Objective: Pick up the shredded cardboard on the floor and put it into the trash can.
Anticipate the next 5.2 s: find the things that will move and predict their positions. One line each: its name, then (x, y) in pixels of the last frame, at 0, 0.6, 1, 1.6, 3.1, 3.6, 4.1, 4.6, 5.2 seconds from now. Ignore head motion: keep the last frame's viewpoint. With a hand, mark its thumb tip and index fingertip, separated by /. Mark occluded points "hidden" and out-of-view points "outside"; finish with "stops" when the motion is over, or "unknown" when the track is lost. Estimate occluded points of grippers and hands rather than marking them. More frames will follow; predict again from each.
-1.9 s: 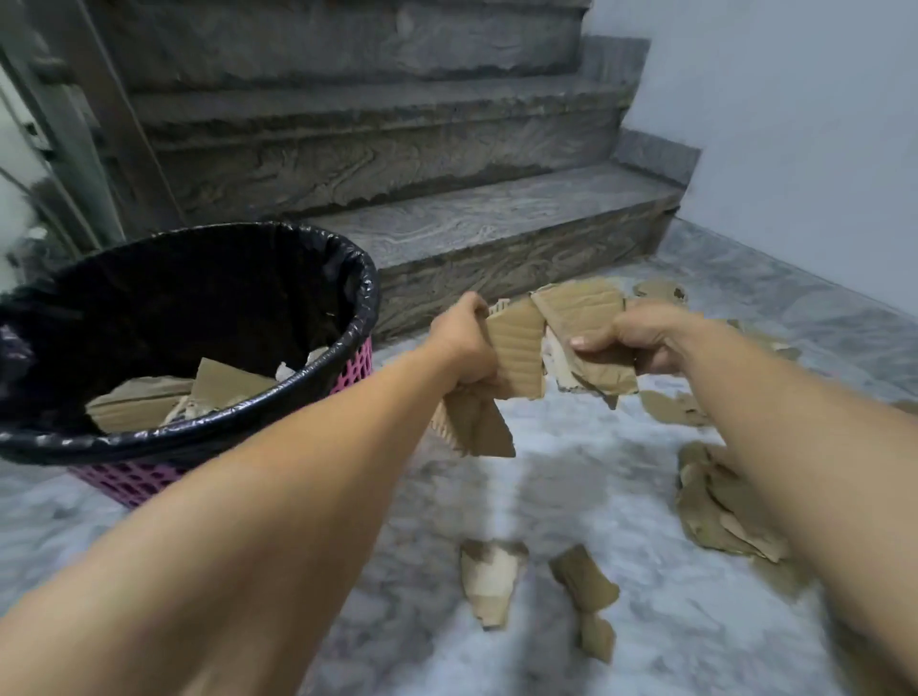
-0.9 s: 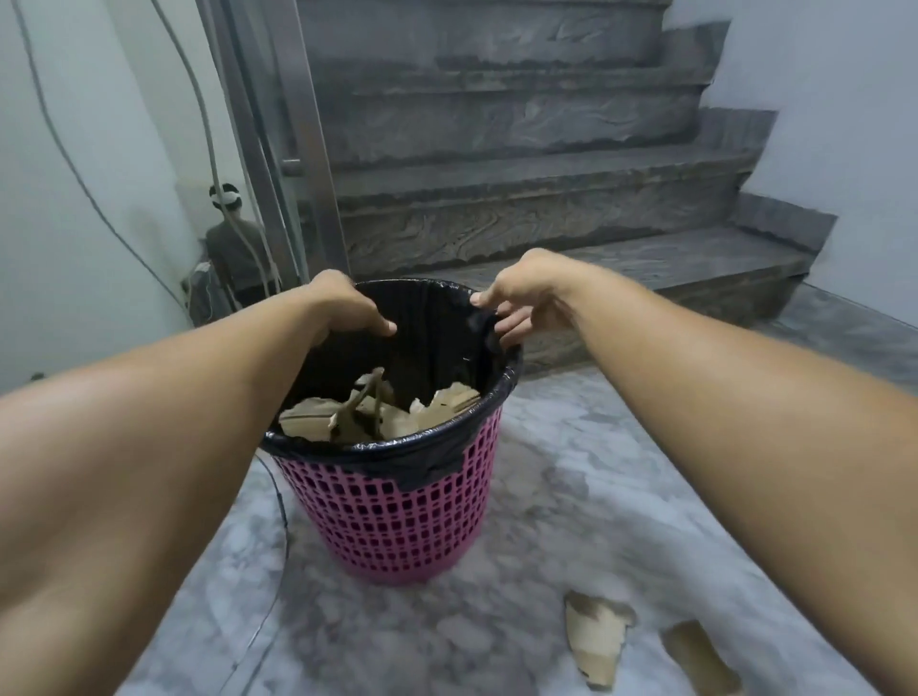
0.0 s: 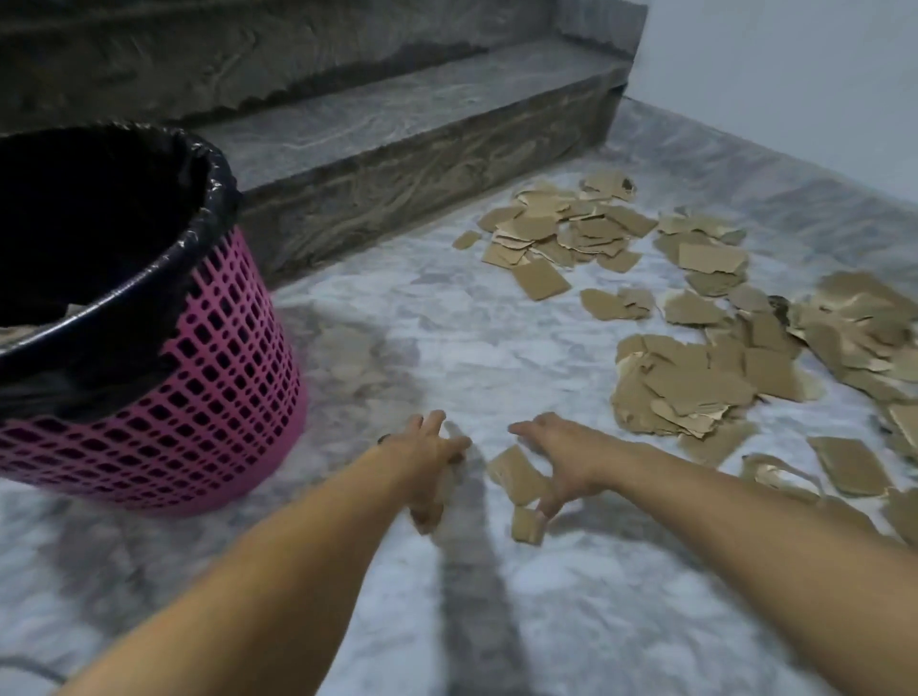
pink trash can with black liner: (129, 330) (129, 330) (129, 330) (129, 330) (391, 235) stops
pale tapered cardboard scrap: (427, 505) (432, 460) (384, 184) hidden hidden hidden hidden hidden hidden
narrow brown cardboard scrap: (521, 489) (507, 460) (417, 201) hidden hidden hidden hidden hidden hidden
stack of brown cardboard scraps: (681, 390) (681, 390) (681, 390) (681, 390) (681, 390) (681, 390) (681, 390) (673, 399) (669, 415)
left hand: (424, 530)/(460, 441) (423, 473)/(441, 464) (389, 205)/(397, 193) (38, 257)/outside (366, 124)/(330, 147) (661, 115)/(622, 115) (673, 363)/(643, 317) (688, 412)/(660, 342) (690, 412)/(658, 370)
right hand: (534, 521)/(512, 425) (509, 475)/(502, 446) (428, 235)/(424, 180) (110, 201)/(159, 151) (482, 128)/(503, 141) (703, 141)/(705, 162) (793, 355)/(812, 359) (839, 558)/(783, 439) (785, 506)/(789, 450)

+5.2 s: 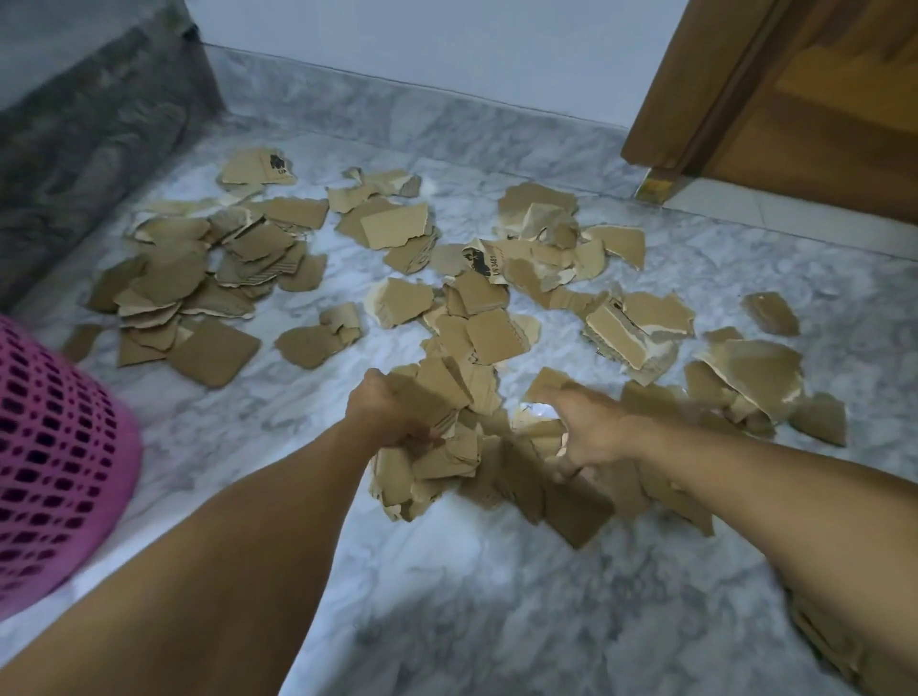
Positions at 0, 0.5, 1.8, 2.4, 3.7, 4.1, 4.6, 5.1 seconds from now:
stack of brown cardboard scraps: (426, 438) (331, 345) outside hidden hidden hidden hidden hidden
bunch of long brown cardboard scraps: (552, 471) (477, 312) outside hidden hidden hidden hidden hidden
large heap of cardboard scraps: (215, 270) (215, 270) (215, 270) (215, 270) (215, 270) (215, 270) (282, 262) (288, 234)
left hand: (439, 432)/(393, 394) (338, 339)/(304, 294) outside outside (230, 311)/(130, 316) (237, 320)/(130, 316) (271, 302)/(203, 302) (226, 294)/(216, 305)
right hand: (551, 480)/(535, 408) (466, 321)/(459, 240) outside (201, 132)/(206, 125) (385, 241)/(428, 223) (389, 281)/(422, 247) (379, 293)/(402, 244) (344, 208)/(363, 171)

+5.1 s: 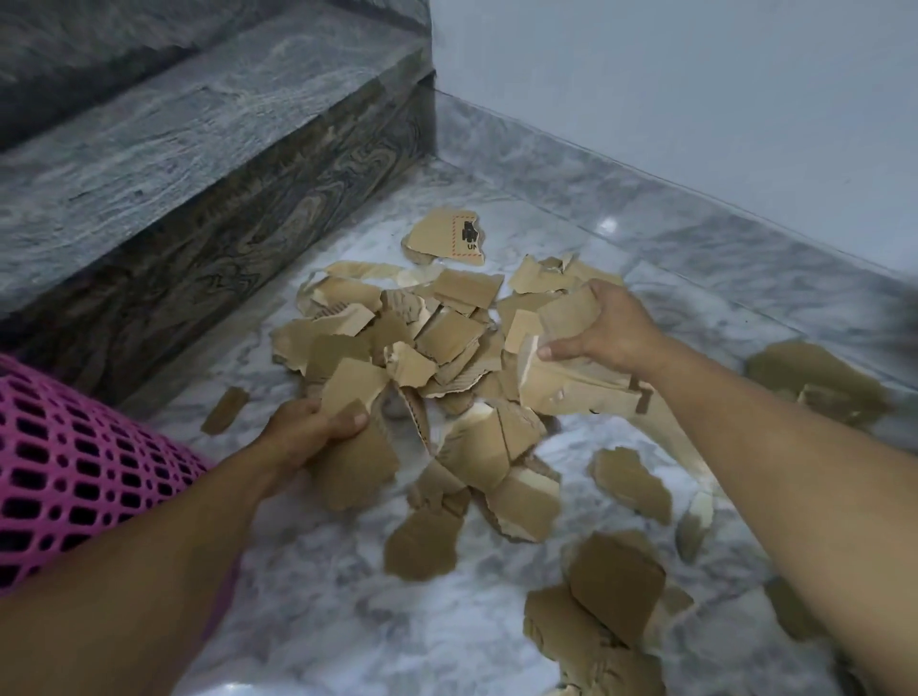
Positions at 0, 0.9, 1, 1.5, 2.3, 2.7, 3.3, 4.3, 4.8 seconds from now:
large heap of cardboard scraps: (459, 366) (452, 350) (459, 355) (472, 361) (184, 168) outside outside hidden hidden
small bunch of brown cardboard scraps: hidden hidden hidden hidden (403, 529) (403, 529) (403, 529) (403, 529) (362, 514)
long tan and white cardboard piece: (645, 416) (581, 445) (581, 445) (581, 445) (581, 445) (581, 445) (581, 445) (581, 445) (655, 439)
left hand: (371, 422)/(358, 421) (436, 351)/(375, 347) (443, 362)/(388, 344) (417, 373)/(382, 353) outside unknown
right hand: (536, 359)/(572, 299) (488, 353)/(532, 323) (484, 342)/(516, 324) (508, 361)/(538, 337) (381, 146)/(437, 117) outside outside (607, 473)/(604, 389) (642, 407)/(651, 388)

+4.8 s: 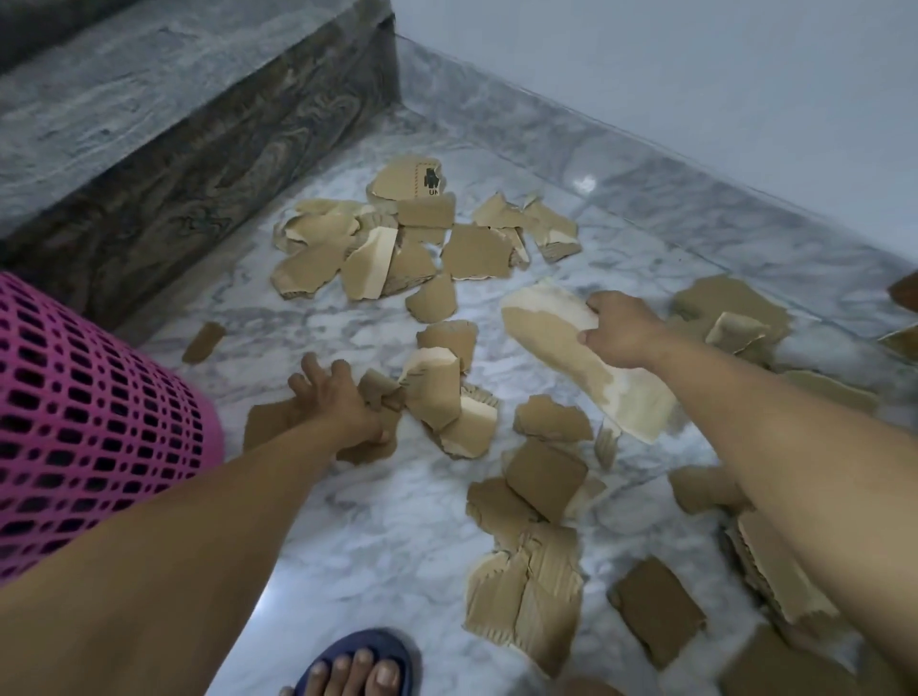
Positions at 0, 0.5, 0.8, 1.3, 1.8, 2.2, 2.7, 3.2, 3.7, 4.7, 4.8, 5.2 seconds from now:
small bunch of brown cardboard scraps: (330, 428) (343, 430) (345, 423) (344, 417) (351, 414) (356, 415) (303, 328) outside outside hidden hidden hidden
long tan and white cardboard piece: (585, 359) (540, 442) (540, 423) (468, 416) (466, 420) (465, 440) (466, 332) (100, 117) outside outside outside hidden
left hand: (393, 434)/(346, 376) (398, 432)/(299, 394) (371, 427)/(302, 388) (371, 430)/(281, 391) (360, 424)/(316, 387) (358, 428)/(322, 391) (305, 344)/(270, 295) outside outside (264, 267)/(213, 298) (252, 271)/(179, 307) (275, 262)/(210, 300)
right hand: (576, 332)/(587, 317) (537, 483)/(535, 389) (520, 439)/(531, 393) (429, 426)/(458, 346) (422, 440)/(450, 360) (416, 448)/(434, 363) (400, 333)/(442, 256) outside outside (471, 214)/(482, 218) (495, 205)/(509, 216) (492, 204)/(523, 224)

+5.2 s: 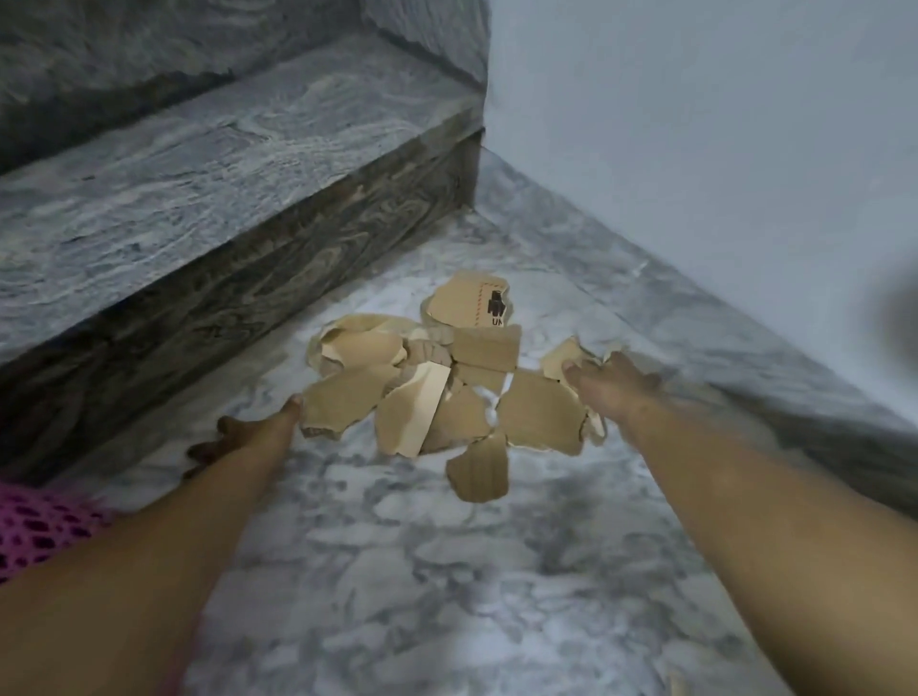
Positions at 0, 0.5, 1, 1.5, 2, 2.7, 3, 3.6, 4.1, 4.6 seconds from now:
bunch of tan and cream cardboard scraps: (456, 387) (457, 386) (458, 400) (466, 412) (425, 349) (439, 375) (453, 396) (467, 446) hidden outside
left hand: (303, 393)/(223, 422) (413, 396)/(347, 378) (454, 401)/(393, 374) (425, 435)/(408, 410) (382, 356)/(361, 342) (397, 384)/(377, 351) (392, 419)/(379, 395) (284, 419)/(258, 380) unknown
right hand: (564, 359)/(593, 371) (515, 386)/(544, 363) (471, 377)/(523, 373) (505, 386)/(516, 385) (471, 307)/(491, 293) (445, 378)/(468, 307) (463, 402)/(480, 365) (518, 507)/(558, 412) unknown

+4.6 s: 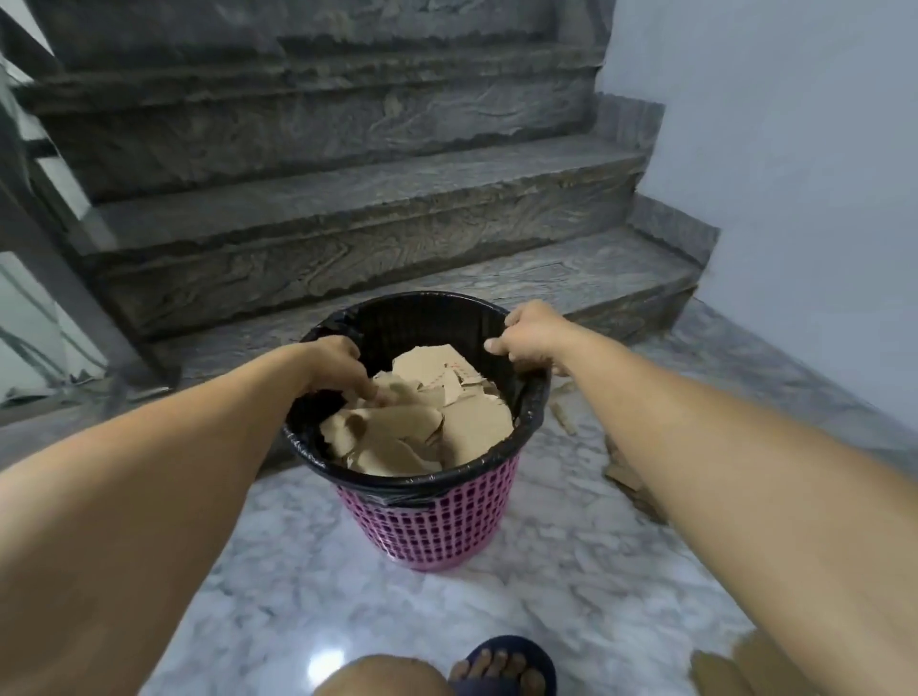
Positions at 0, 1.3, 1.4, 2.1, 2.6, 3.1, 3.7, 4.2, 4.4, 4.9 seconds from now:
handful of small brown cardboard scraps: (642, 463) (642, 463) (642, 463) (640, 462) (568, 417) (570, 422) (572, 453) (597, 433) (612, 382) (440, 335)
handful of small cardboard bits: (657, 395) (657, 395) (657, 395) (657, 395) (650, 392) (624, 417) (638, 482) (662, 457) (680, 411) (509, 339)
left hand: (384, 399)/(361, 362) (658, 501)/(652, 434) (655, 505)/(650, 436) (649, 470)/(641, 440) (584, 414)/(567, 405) (584, 423)/(573, 412) (589, 449)/(575, 436) (617, 433)/(604, 421) (634, 380)/(619, 368) (460, 320)/(435, 309)
right hand: (482, 344)/(503, 340) (730, 457)/(738, 463) (721, 448)/(729, 454) (684, 415)/(686, 405) (661, 398)/(662, 398) (629, 425)/(619, 403) (647, 480)/(644, 471) (655, 459)/(668, 443) (676, 417)/(689, 399) (496, 337)/(531, 320)

